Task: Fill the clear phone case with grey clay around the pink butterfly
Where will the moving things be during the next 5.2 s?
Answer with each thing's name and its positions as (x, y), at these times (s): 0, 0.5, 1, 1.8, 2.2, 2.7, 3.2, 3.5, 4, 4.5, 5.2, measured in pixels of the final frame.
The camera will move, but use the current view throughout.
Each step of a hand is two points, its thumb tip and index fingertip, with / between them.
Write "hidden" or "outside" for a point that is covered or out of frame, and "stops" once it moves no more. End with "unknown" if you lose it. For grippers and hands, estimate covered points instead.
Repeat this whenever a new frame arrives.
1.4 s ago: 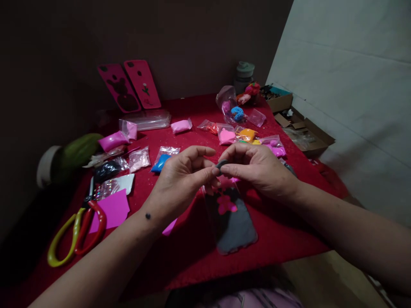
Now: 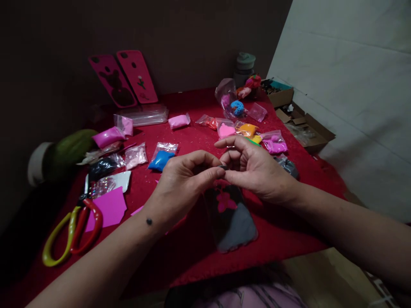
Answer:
clear phone case with pink butterfly: (230, 212) (230, 212) (230, 212) (230, 212) (230, 212) (230, 212) (230, 212) (230, 212) (230, 212) (226, 203) (213, 177)
small piece of grey clay: (224, 170) (217, 167) (218, 167) (220, 165) (222, 167) (225, 169) (226, 171) (227, 176) (225, 175) (223, 170) (221, 151)
left hand: (227, 168)/(224, 170) (225, 167)/(219, 151) (223, 162)/(216, 149) (226, 166)/(219, 149) (227, 168)/(223, 155) (221, 169)/(223, 157) (220, 170)/(222, 159) (217, 163)/(218, 152) (207, 165)/(215, 159) (203, 163)/(211, 159) (213, 151)/(205, 140)
right hand: (220, 177)/(217, 149) (221, 174)/(218, 150) (218, 171)/(217, 152) (220, 164)/(220, 152) (224, 168)/(220, 159) (230, 171)/(224, 168) (230, 172)/(224, 168) (231, 172)/(225, 170) (233, 162)/(223, 160) (229, 159)/(223, 155) (218, 160)/(216, 160)

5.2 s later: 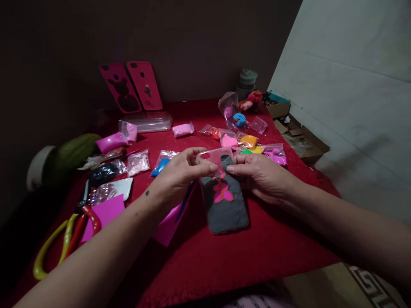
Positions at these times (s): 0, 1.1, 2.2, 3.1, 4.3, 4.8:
small piece of grey clay: (227, 163) (228, 169) (230, 171) (227, 170) (229, 172) (229, 173)
left hand: (220, 163)/(211, 151) (229, 173)/(214, 150) (232, 173)/(220, 161) (226, 170)/(214, 157) (230, 174)/(218, 165) (230, 174)/(218, 165)
right hand: (223, 172)/(222, 171) (227, 177)/(229, 179) (229, 183)/(230, 181) (235, 180)/(245, 180) (229, 178)/(233, 178) (234, 184)/(230, 178)

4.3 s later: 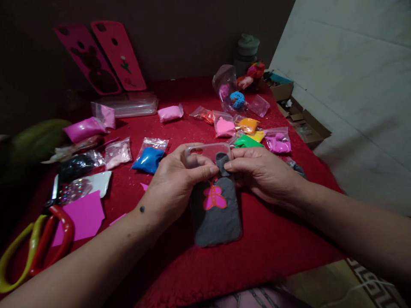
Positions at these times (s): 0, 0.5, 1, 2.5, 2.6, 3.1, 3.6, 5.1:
left hand: (223, 166)/(210, 155) (223, 166)/(210, 155) (222, 165)/(212, 154) (221, 163)/(219, 156) (221, 161)/(219, 156) (220, 161)/(215, 154) stops
right hand: (223, 171)/(228, 170) (229, 178)/(223, 171) (227, 181)/(218, 171) (220, 181)/(217, 182) (221, 184)/(222, 183) (219, 180)/(217, 181) (218, 176)/(219, 180) (216, 176)/(223, 183)

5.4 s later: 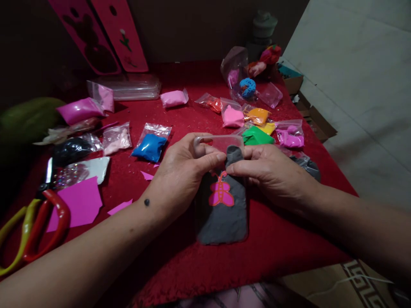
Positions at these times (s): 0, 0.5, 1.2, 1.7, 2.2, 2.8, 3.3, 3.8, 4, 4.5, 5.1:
clear phone case with pink butterfly: (221, 189) (220, 188) (221, 189) (221, 188) (218, 186) (218, 186) (216, 184) stops
small piece of grey clay: (234, 157) (233, 156) (234, 156) (233, 156) (229, 155) (229, 155) stops
left hand: (230, 150)/(224, 146) (231, 150)/(223, 147) (231, 148)/(222, 147) (232, 149)/(223, 145) (227, 148)/(218, 140) (226, 149)/(218, 147) unknown
right hand: (226, 173)/(227, 174) (229, 172)/(233, 175) (228, 172)/(232, 175) (225, 168)/(231, 174) (232, 159)/(242, 168) (227, 168)/(234, 172) (228, 169)/(229, 173) (230, 164)/(233, 173) (225, 167)/(224, 174) (230, 168)/(237, 174) (229, 168)/(235, 175)

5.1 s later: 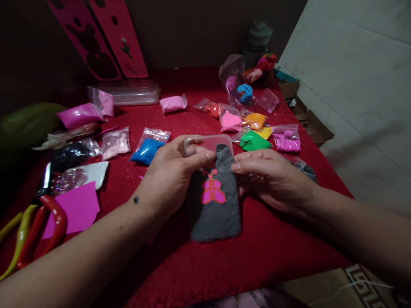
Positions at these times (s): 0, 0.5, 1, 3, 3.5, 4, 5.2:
clear phone case with pink butterfly: (213, 188) (213, 188) (212, 187) (213, 189) (214, 192) (214, 192) (221, 197)
left hand: (221, 149)/(211, 139) (220, 150)/(209, 138) (220, 148)/(209, 140) (222, 149)/(213, 143) (223, 150)/(214, 146) (223, 152)/(216, 147) (176, 119)/(174, 112)
right hand: (227, 173)/(233, 180) (228, 170)/(234, 180) (229, 177)/(231, 182) (221, 175)/(220, 178) (221, 173)/(227, 179) (219, 173)/(223, 180) (226, 167)/(228, 164)

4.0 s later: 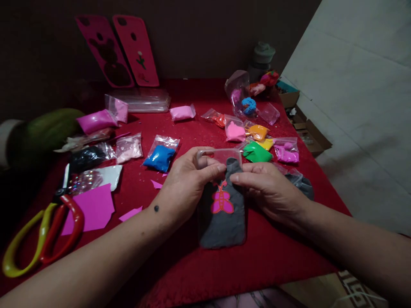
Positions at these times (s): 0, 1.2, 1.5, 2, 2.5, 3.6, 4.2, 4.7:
clear phone case with pink butterfly: (222, 198) (229, 203) (236, 206) (246, 192) (254, 202) (253, 220) (252, 222) (250, 224)
small piece of grey clay: (233, 169) (236, 164) (239, 164) (251, 154) (249, 158) (236, 176) (230, 179) (227, 182)
pink plastic sculpting tool: hidden (188, 183) (188, 183) (202, 171) (177, 175) hidden (208, 177) (216, 174)
left hand: (231, 163)/(223, 157) (195, 136)/(192, 128) (172, 191)/(175, 194) (187, 183)/(187, 189) (175, 167)/(176, 166) (159, 176)/(149, 178) (180, 168)/(174, 172) (197, 175)/(195, 183)
right hand: (226, 181)/(230, 188) (234, 177)/(235, 174) (240, 173)/(241, 168) (254, 161)/(254, 157) (253, 166)/(257, 165) (245, 184)/(248, 188) (242, 180)/(253, 190) (236, 182)/(234, 192)

